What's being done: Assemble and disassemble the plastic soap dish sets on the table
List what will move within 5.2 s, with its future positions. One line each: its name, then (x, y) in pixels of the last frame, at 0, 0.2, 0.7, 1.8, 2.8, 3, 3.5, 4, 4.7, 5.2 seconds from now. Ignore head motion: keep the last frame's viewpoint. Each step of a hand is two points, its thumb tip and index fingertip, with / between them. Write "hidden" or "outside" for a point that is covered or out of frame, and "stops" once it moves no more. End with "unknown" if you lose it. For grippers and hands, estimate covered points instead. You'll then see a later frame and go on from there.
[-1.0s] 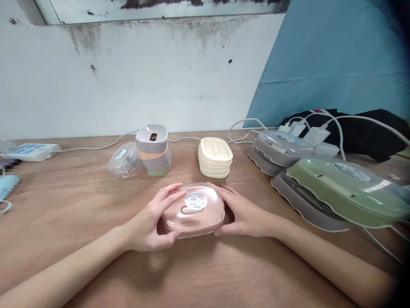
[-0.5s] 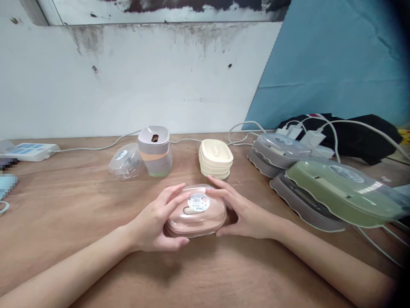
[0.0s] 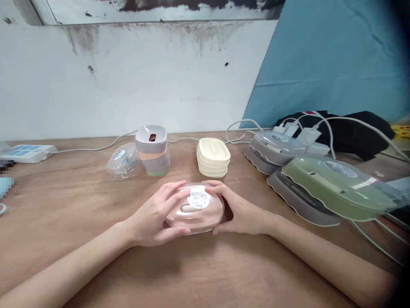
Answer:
pink soap dish with clear lid: (194, 210) (194, 210) (193, 209) (262, 191) (239, 161) stops
left hand: (188, 229)/(195, 194) (188, 231)/(195, 193) (186, 234)/(194, 193) (183, 247)/(187, 192) (182, 245)/(192, 207) (184, 243)/(192, 206) unknown
right hand: (214, 235)/(205, 192) (214, 234)/(204, 190) (213, 232)/(202, 186) (260, 204)/(270, 183) (205, 236)/(186, 215) (204, 234)/(186, 216) (204, 234)/(185, 216) (205, 235)/(187, 217) (218, 160)/(218, 162) unknown

